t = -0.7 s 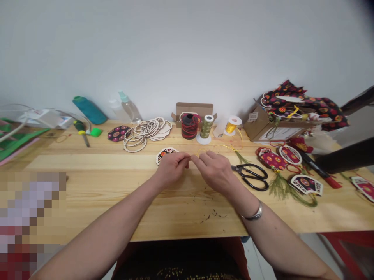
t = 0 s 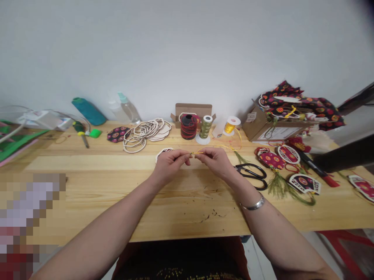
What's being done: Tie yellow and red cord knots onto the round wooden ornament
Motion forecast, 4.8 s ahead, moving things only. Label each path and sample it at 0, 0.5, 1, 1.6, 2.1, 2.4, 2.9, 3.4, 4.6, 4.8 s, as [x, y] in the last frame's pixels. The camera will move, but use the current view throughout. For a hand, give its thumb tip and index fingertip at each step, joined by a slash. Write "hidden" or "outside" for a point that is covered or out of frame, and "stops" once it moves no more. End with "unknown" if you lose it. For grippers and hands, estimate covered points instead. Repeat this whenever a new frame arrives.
small green tassel with yellow cord: [192, 156] [187, 154] [187, 155] [197, 165] [189, 155] stops
left hand: [189, 155]/[190, 162] [185, 153]/[186, 161] [185, 153]/[186, 160] [195, 165]/[197, 170] [187, 154]/[188, 162] [186, 154]/[188, 162] [187, 155]/[189, 162] [188, 156]/[190, 160] [187, 155]/[189, 162] [187, 155]/[188, 163]
right hand: [196, 155]/[196, 160] [195, 161]/[189, 161] [194, 165]/[189, 163] [197, 156]/[194, 159] [191, 161]/[189, 165] [194, 161]/[189, 165] [194, 163]/[191, 165] [195, 165]/[192, 167] [193, 161]/[188, 165] [194, 163]/[189, 169]

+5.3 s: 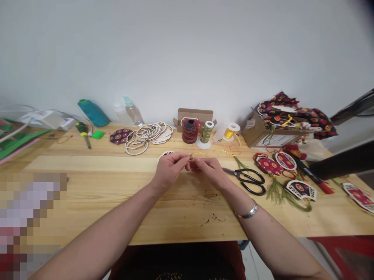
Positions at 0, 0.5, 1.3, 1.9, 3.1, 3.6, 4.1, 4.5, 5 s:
small green tassel with yellow cord: [191, 158] [193, 158] [196, 160] [196, 159] [184, 161] [182, 158] [182, 159] [170, 159] [171, 158]
black scissors: [243, 177] [243, 177] [243, 177] [243, 177] [241, 176] [240, 180] [209, 181] [209, 180] [266, 195]
left hand: [190, 157]/[190, 167] [191, 161]/[195, 167] [193, 162]/[197, 166] [194, 161]/[195, 165] [184, 161]/[184, 164] [182, 161]/[183, 161] [182, 161]/[183, 161] [171, 163]/[172, 164] [171, 162]/[171, 164]
right hand: [193, 158]/[190, 171] [194, 161]/[193, 159] [197, 160]/[199, 160] [196, 159]/[195, 159] [250, 180]/[244, 174] [246, 188]/[244, 185] [209, 189]/[214, 177] [212, 184]/[218, 180] [264, 200]/[270, 195]

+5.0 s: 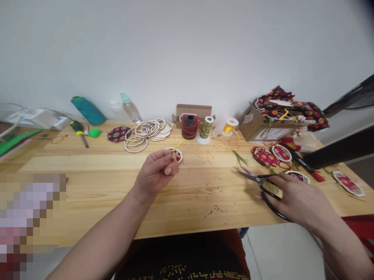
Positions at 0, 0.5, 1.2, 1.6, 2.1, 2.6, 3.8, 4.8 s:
small green tassel with yellow cord: [174, 153] [174, 155] [183, 155] [187, 156] [187, 160] [198, 168] [189, 160] [192, 161]
black scissors: [264, 185] [208, 178] [253, 170] [256, 171] stops
left hand: [174, 157]/[175, 159] [175, 160]/[175, 160] [184, 157]/[185, 158] [188, 159]/[189, 161] [189, 159]/[188, 164] [198, 173]/[200, 174] [191, 158]/[189, 164] [193, 162]/[192, 166]
right hand: [262, 190]/[268, 185] [206, 188]/[214, 174] [256, 173]/[257, 177] [185, 175]/[178, 160] [193, 173]/[189, 174] [196, 164]/[196, 166] [192, 166]/[193, 167] [196, 161]/[194, 163]

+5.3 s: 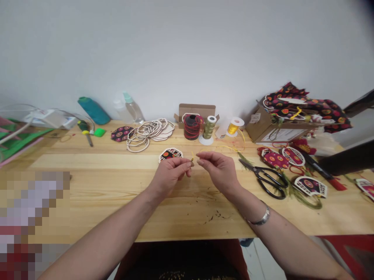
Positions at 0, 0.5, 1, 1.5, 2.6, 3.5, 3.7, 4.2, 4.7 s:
left hand: [193, 164]/[192, 169] [194, 163]/[192, 169] [193, 162]/[192, 167] [192, 161]/[192, 164] [192, 164]/[194, 170] [191, 166]/[194, 172] [191, 167]/[194, 173] [191, 168]/[195, 173] [192, 169]/[195, 176]
right hand: [198, 161]/[196, 156] [200, 159]/[200, 155] [195, 164]/[196, 162] [199, 162]/[196, 169] [198, 166]/[199, 175] [198, 165]/[200, 175] [197, 166]/[198, 175] [193, 166]/[198, 171] [192, 167]/[191, 159]

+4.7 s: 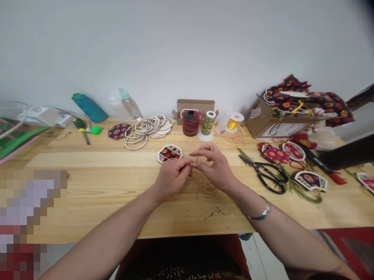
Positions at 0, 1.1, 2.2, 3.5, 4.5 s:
small green tassel with yellow cord: [195, 162] [187, 156] [189, 154] [188, 155] [193, 160]
left hand: [191, 165]/[194, 173] [187, 158]/[189, 159] [189, 156]/[190, 160] [188, 155]/[189, 160] [192, 160]/[195, 164]
right hand: [191, 163]/[190, 155] [188, 179]/[185, 186] [181, 176]/[183, 175] [182, 189]/[194, 197] [193, 158]/[193, 161]

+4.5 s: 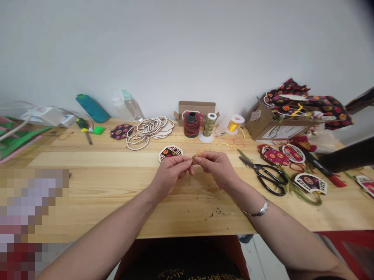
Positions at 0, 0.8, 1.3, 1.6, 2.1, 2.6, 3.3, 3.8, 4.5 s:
small green tassel with yellow cord: [194, 160] [188, 155] [186, 154] [188, 154] [190, 158] [184, 152] [199, 162] [196, 166] [194, 171]
left hand: [193, 160]/[196, 165] [191, 155]/[190, 158] [188, 153]/[187, 157] [190, 155]/[189, 157] [192, 159]/[191, 161] [186, 152]/[188, 157] [197, 163]/[201, 166] [194, 159]/[197, 155] [199, 167]/[201, 172]
right hand: [194, 159]/[194, 161] [184, 177]/[179, 174] [192, 169]/[190, 175] [193, 175]/[185, 179] [192, 179]/[190, 189] [180, 219]/[189, 210] [201, 151]/[206, 159] [197, 158]/[197, 161] [198, 158]/[200, 165]

